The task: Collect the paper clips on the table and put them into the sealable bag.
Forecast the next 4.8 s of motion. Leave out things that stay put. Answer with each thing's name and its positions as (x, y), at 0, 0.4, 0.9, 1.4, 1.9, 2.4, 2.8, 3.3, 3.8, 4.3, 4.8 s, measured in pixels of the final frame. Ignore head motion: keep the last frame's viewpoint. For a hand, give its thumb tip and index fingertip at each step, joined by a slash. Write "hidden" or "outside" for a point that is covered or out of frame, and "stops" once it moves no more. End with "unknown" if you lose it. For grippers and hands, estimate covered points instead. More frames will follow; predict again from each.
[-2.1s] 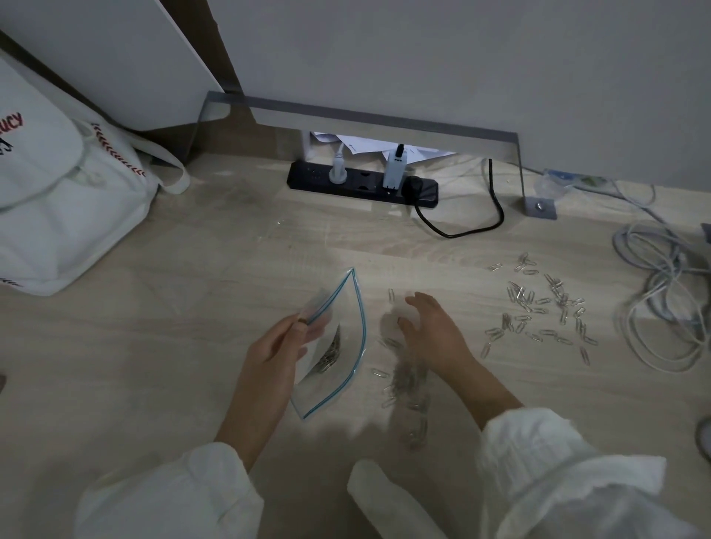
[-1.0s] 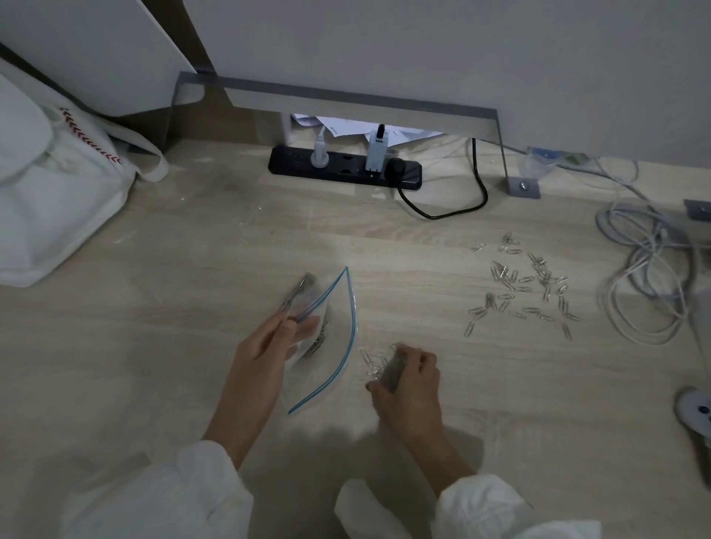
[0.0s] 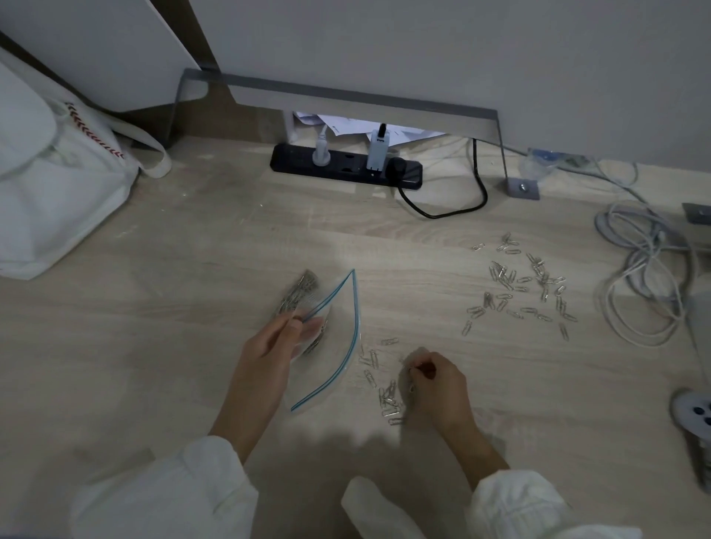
clear zip bag with blue seal: (319, 338) (332, 335) (356, 314) (350, 307) (348, 319) (337, 328) (331, 325) (333, 319) (342, 314) (355, 308) (335, 294)
bunch of silver paper clips: (419, 374) (393, 319) hidden hidden hidden hidden hidden hidden hidden hidden hidden
bunch of silver paper clips: hidden hidden hidden (524, 297) (422, 382) (402, 402) (396, 391) (397, 385) (426, 384) hidden hidden
left hand: (297, 317)/(319, 311) (320, 314)/(341, 305) (344, 292)/(366, 283) (327, 282)/(350, 272) (324, 294)/(344, 286) (313, 305)/(334, 296) (307, 301)/(332, 296) (309, 294)/(332, 290) (321, 286)/(344, 278) (341, 277)/(363, 272) (308, 261)/(329, 259)
right hand: (418, 371)/(408, 370) (380, 317)/(379, 310) (483, 316)/(477, 299) (504, 298)/(520, 284) (406, 378)/(417, 337) (389, 428)/(410, 372) (397, 396)/(394, 383) (386, 409)/(398, 388) (418, 384)/(418, 391) (403, 285)/(391, 276) (524, 266)/(545, 262)

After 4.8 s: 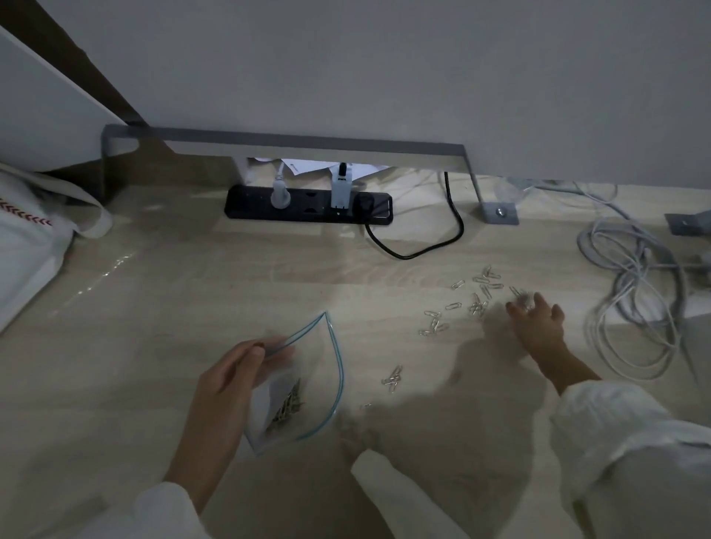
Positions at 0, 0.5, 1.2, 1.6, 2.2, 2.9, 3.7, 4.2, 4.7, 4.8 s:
clear zip bag with blue seal: (295, 385) (292, 381) (283, 422) (268, 447) (257, 454) (273, 441) (278, 443) (274, 455) stops
bunch of silver paper clips: (479, 302) (455, 302) (374, 449) (367, 457) (389, 448) hidden hidden hidden hidden hidden
bunch of silver paper clips: hidden hidden hidden hidden hidden outside (385, 482) (382, 469) (386, 492) (364, 485)
left hand: (261, 347)/(286, 343) (259, 344)/(283, 340) (251, 391)/(281, 385) (233, 419)/(261, 416) (227, 425)/(252, 423) (242, 412)/(265, 405) (250, 416)/(279, 411) (249, 425)/(272, 422) (248, 433)/(276, 418) (251, 436)/(276, 419)
right hand: (509, 304)/(531, 295) (433, 317)/(443, 305) (360, 482)/(363, 440) (364, 467)/(364, 455) (387, 448)/(384, 451) (341, 438)/(320, 433) (374, 501)/(386, 475) outside/(375, 495) (378, 481)/(381, 493) (360, 470)/(364, 476)

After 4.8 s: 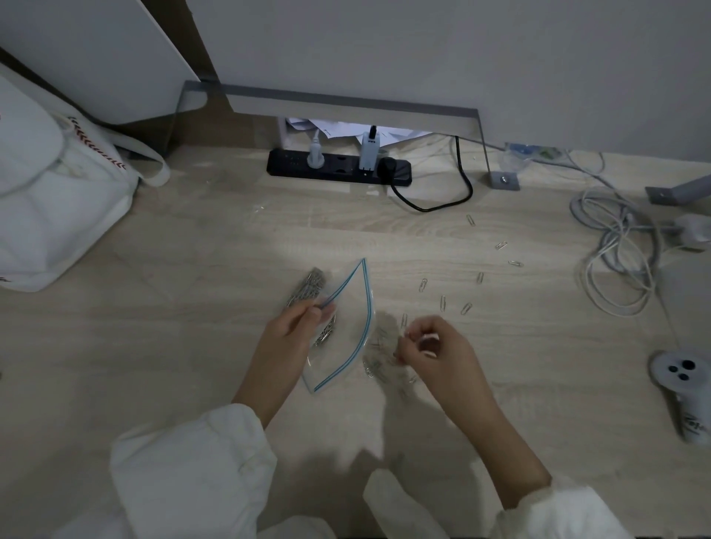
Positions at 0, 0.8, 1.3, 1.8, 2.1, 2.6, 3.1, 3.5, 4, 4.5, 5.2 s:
clear zip bag with blue seal: (336, 325) (337, 333) (335, 331) (331, 323) (330, 318) (324, 316) (334, 318) (357, 316) (352, 317) (349, 312) (328, 307)
bunch of silver paper clips: (374, 365) (374, 365) (374, 365) (377, 362) (382, 361) (402, 357) (335, 323) hidden hidden hidden hidden
left hand: (318, 306)/(335, 299) (317, 312)/(337, 305) (309, 310)/(329, 304) (303, 302)/(324, 294) (303, 298)/(323, 289) (295, 296)/(313, 286) (318, 302)/(339, 291) (336, 293)/(357, 285) (327, 289)/(348, 282) (321, 285)/(342, 278) (299, 281)/(320, 273)
right hand: (400, 340)/(405, 339) (384, 435)/(382, 438) (403, 396)/(417, 358) (377, 371)/(373, 348) (386, 365)/(378, 367) (402, 347)/(396, 348) (341, 324)/(324, 308) (502, 323)/(507, 311) (475, 286)/(485, 271) (482, 244)/(486, 242) (423, 271)/(429, 250)

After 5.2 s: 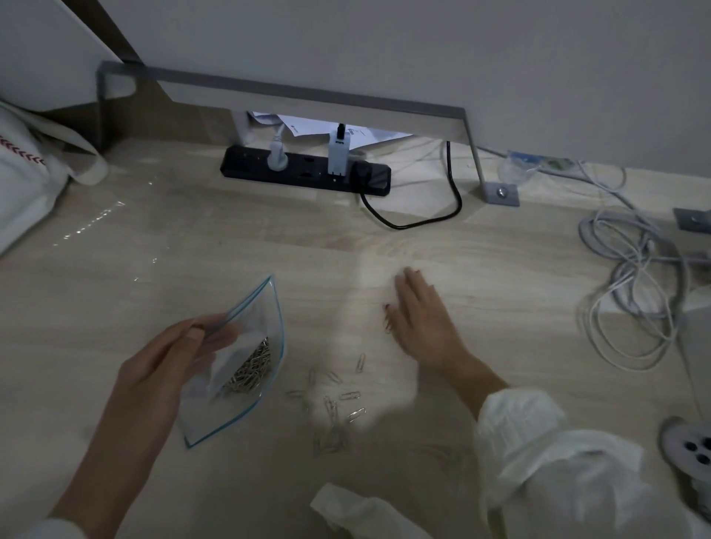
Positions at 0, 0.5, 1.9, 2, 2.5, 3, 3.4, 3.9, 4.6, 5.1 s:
clear zip bag with blue seal: (235, 363) (239, 370) (227, 384) (226, 384) (227, 390) (227, 389) (228, 379) (219, 373) (217, 377) (217, 382)
bunch of silver paper clips: (330, 407) (330, 407) (322, 411) (320, 410) (319, 403) (342, 415) (235, 390) hidden hidden hidden
bunch of silver paper clips: hidden hidden (348, 360) (348, 360) (348, 360) (348, 360) (339, 366) (329, 373) (316, 404) (322, 413)
left hand: (198, 330)/(230, 318) (200, 337)/(232, 331) (188, 353)/(216, 347) (186, 352)/(213, 346) (189, 358)/(216, 350) (190, 356)/(214, 354) (201, 346)/(228, 338) (175, 340)/(209, 326) (170, 346)/(200, 334) (168, 352)/(199, 341)
right hand: (389, 302)/(401, 275) (420, 365)/(442, 336) (309, 426)/(328, 405) (296, 425)/(329, 391) (313, 410)/(322, 397) (345, 405)/(335, 415) (230, 382)/(213, 375) (304, 382)/(330, 353) (310, 423)/(306, 402) (316, 425)/(321, 407)

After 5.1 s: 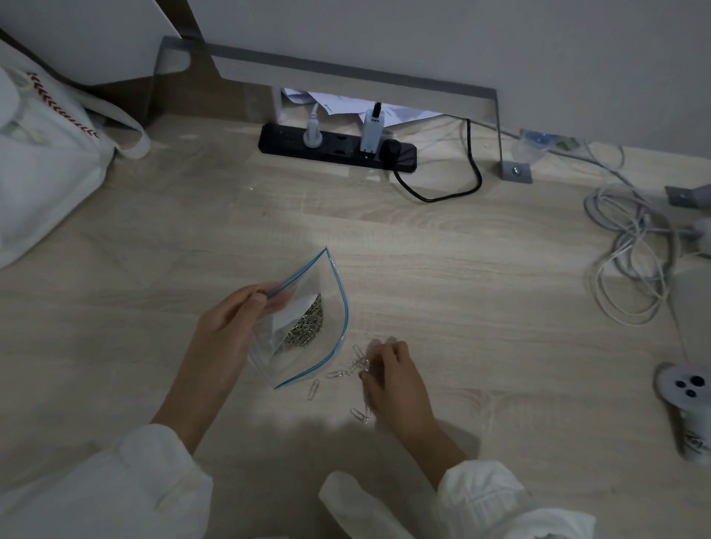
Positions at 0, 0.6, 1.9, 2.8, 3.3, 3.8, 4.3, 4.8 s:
few silver paper clips: (361, 413) (361, 413) (361, 413) (363, 392) (365, 395) (402, 357) (347, 300) hidden
left hand: (260, 295)/(286, 285) (264, 297)/(288, 289) (273, 294)/(296, 283) (265, 293)/(289, 283) (270, 288)/(293, 277) stops
right hand: (364, 372)/(367, 356) (360, 362)/(359, 353) (364, 398)/(381, 363) (360, 400)/(358, 407) (363, 403)/(361, 403) (395, 363)/(395, 366) (347, 291)/(343, 280) (392, 387)/(399, 378)

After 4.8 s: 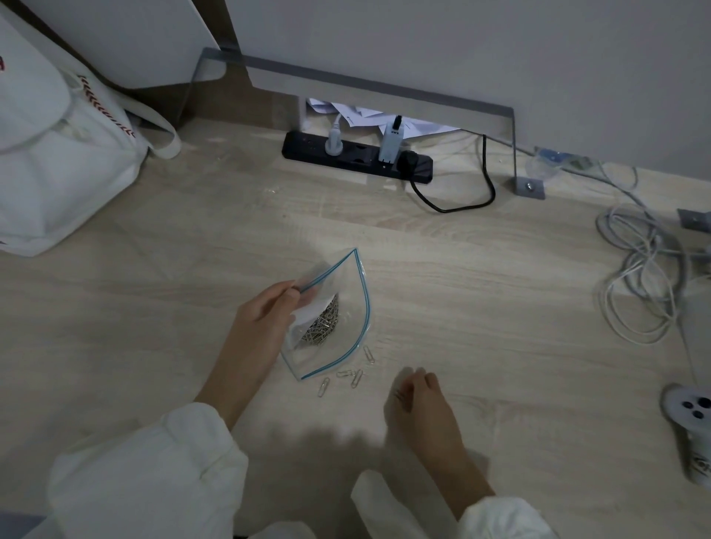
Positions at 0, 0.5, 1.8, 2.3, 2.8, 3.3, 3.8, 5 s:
few silver paper clips: (369, 355) (367, 358) (378, 297) hidden hidden hidden hidden hidden
silver paper clip: (344, 373) (344, 373) (344, 373) (344, 373) (316, 385) (314, 383) (312, 381) (406, 395)
left hand: (295, 291)/(317, 283) (288, 292)/(311, 284) (306, 286)/(323, 283) (299, 286)/(313, 279) (296, 286)/(317, 279) (291, 282)/(310, 275) (292, 280)/(312, 271) (313, 275)/(332, 273)
right hand: (401, 391)/(408, 383) (365, 361)/(367, 354) (374, 302)/(376, 295) (359, 386)/(356, 373) (338, 383)/(325, 365) (332, 382)/(305, 364) (332, 383)/(335, 382) (386, 365)/(383, 370)

